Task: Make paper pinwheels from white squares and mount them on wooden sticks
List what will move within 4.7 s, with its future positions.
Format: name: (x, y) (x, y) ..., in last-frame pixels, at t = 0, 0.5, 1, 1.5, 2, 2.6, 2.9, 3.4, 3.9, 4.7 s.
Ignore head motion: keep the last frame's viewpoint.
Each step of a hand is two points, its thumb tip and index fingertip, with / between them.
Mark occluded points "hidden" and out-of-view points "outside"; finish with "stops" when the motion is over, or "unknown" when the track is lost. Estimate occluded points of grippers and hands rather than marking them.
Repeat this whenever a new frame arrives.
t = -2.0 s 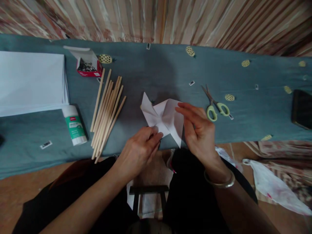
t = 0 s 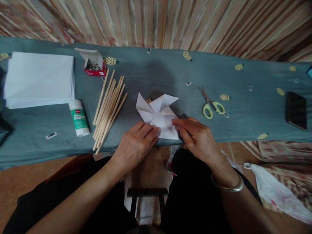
left hand: (157, 138)/(158, 132) (154, 138)/(158, 131) (156, 141)/(163, 133) (156, 139)/(164, 130) (154, 136)/(164, 134) (157, 139)/(164, 131) (158, 137)/(163, 130) (157, 136)/(162, 129) stops
right hand: (180, 128)/(171, 123) (170, 129)/(165, 125) (167, 126)/(164, 125) (167, 130)/(162, 125) (166, 130)/(162, 123) (166, 128)/(163, 124) (165, 129)/(162, 123) (165, 129)/(162, 124) (164, 129)/(161, 124) (164, 126)/(158, 117)

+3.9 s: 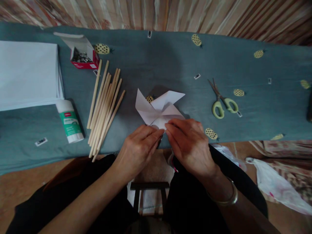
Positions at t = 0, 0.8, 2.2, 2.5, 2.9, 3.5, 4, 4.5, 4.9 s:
white paper pinwheel: (159, 115) (159, 115) (157, 114) (155, 117) (152, 122) (147, 123) (154, 119) (157, 115) (156, 115)
left hand: (160, 139)/(165, 132) (160, 138)/(165, 131) (134, 121)/(140, 110) (119, 112)/(124, 97) (105, 115)/(114, 96) (100, 128)/(107, 106) (141, 128)/(150, 120) (146, 129)/(156, 121) (152, 130)/(160, 122)
right hand: (168, 133)/(165, 126) (169, 129)/(161, 119) (166, 127)/(156, 119) (168, 126)/(158, 118) (169, 126)/(158, 117) (165, 125)/(157, 119) (165, 125)/(156, 120) (167, 126)/(156, 117) (167, 124)/(158, 117)

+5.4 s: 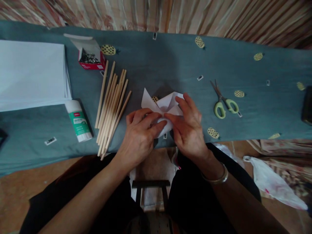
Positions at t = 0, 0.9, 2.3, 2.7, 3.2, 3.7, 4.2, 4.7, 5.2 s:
left hand: (162, 129)/(168, 123) (161, 125)/(166, 122) (162, 124)/(168, 120) (163, 125)/(169, 120) (159, 122)/(167, 118) (156, 119)/(164, 117) (156, 120)/(164, 118) (156, 121)/(164, 118) (147, 117)/(157, 115)
right hand: (175, 123)/(164, 118) (174, 122)/(164, 121) (177, 123)/(164, 114) (174, 121)/(160, 110) (171, 120)/(161, 113) (173, 122)/(160, 112) (174, 123)/(162, 111) (175, 122)/(163, 113) (168, 123)/(157, 118)

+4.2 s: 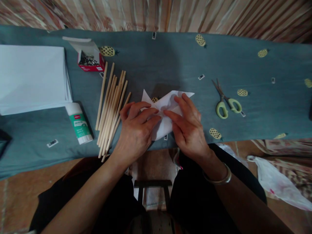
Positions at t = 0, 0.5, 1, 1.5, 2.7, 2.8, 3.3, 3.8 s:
white paper pinwheel: (162, 113) (161, 113) (159, 115) (158, 116) (161, 117) (161, 117) (159, 120) (157, 121)
left hand: (156, 121)/(165, 120) (156, 122)/(165, 120) (147, 119)/(157, 117) (141, 116)/(155, 114) (144, 116)/(156, 113) (144, 117)/(156, 114) (143, 121)/(155, 117) (137, 116)/(149, 101)
right hand: (175, 125)/(162, 113) (176, 123)/(164, 115) (168, 124)/(158, 119) (171, 123)/(159, 120) (178, 123)/(166, 118) (180, 124)/(167, 118) (170, 129)/(162, 128) (185, 118)/(173, 112)

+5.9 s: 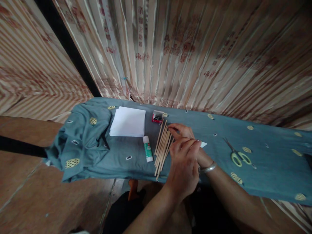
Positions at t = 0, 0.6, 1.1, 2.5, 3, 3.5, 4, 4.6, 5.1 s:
small metal thumbtack: hidden hidden hidden hidden (163, 113) (191, 147) (207, 157) (220, 169) hidden
left hand: (197, 156)/(203, 142) (186, 153)/(190, 136) (186, 153)/(190, 136) (188, 153)/(191, 138) (177, 147)/(177, 132) (192, 150)/(187, 147) (212, 160)/(206, 159) (224, 169)/(221, 172) (195, 149)/(191, 146)
right hand: (168, 127)/(164, 126) (158, 118)/(156, 120) (158, 117)/(157, 118) (159, 116)/(157, 116) (164, 114)/(164, 112) (193, 145)/(194, 141) (208, 160)/(206, 157) (221, 172)/(222, 167) (217, 156)/(216, 156)

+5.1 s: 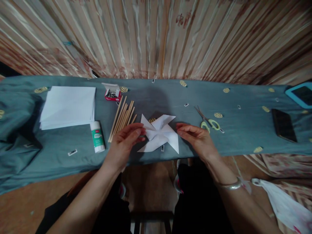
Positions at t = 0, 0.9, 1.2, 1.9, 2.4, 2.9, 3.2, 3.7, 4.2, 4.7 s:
white paper pinwheel: (158, 133) (157, 134) (155, 134) (163, 137) (164, 137) (165, 137) (164, 137) stops
left hand: (144, 130)/(144, 127) (151, 144)/(154, 139) (158, 142)/(157, 135) (169, 146)/(169, 139) (170, 146)/(169, 139) (169, 146)/(168, 139) (169, 147)/(168, 140) (169, 147)/(168, 142) (170, 144)/(167, 138) (168, 143)/(166, 138)
right hand: (178, 132)/(178, 131) (171, 139)/(171, 136) (170, 140)/(169, 137) (171, 141)/(170, 140) (172, 141)/(172, 139) (172, 141)/(171, 139) (172, 141)/(171, 139) (171, 140)/(170, 139) (168, 140)/(176, 118) (168, 141)/(180, 115)

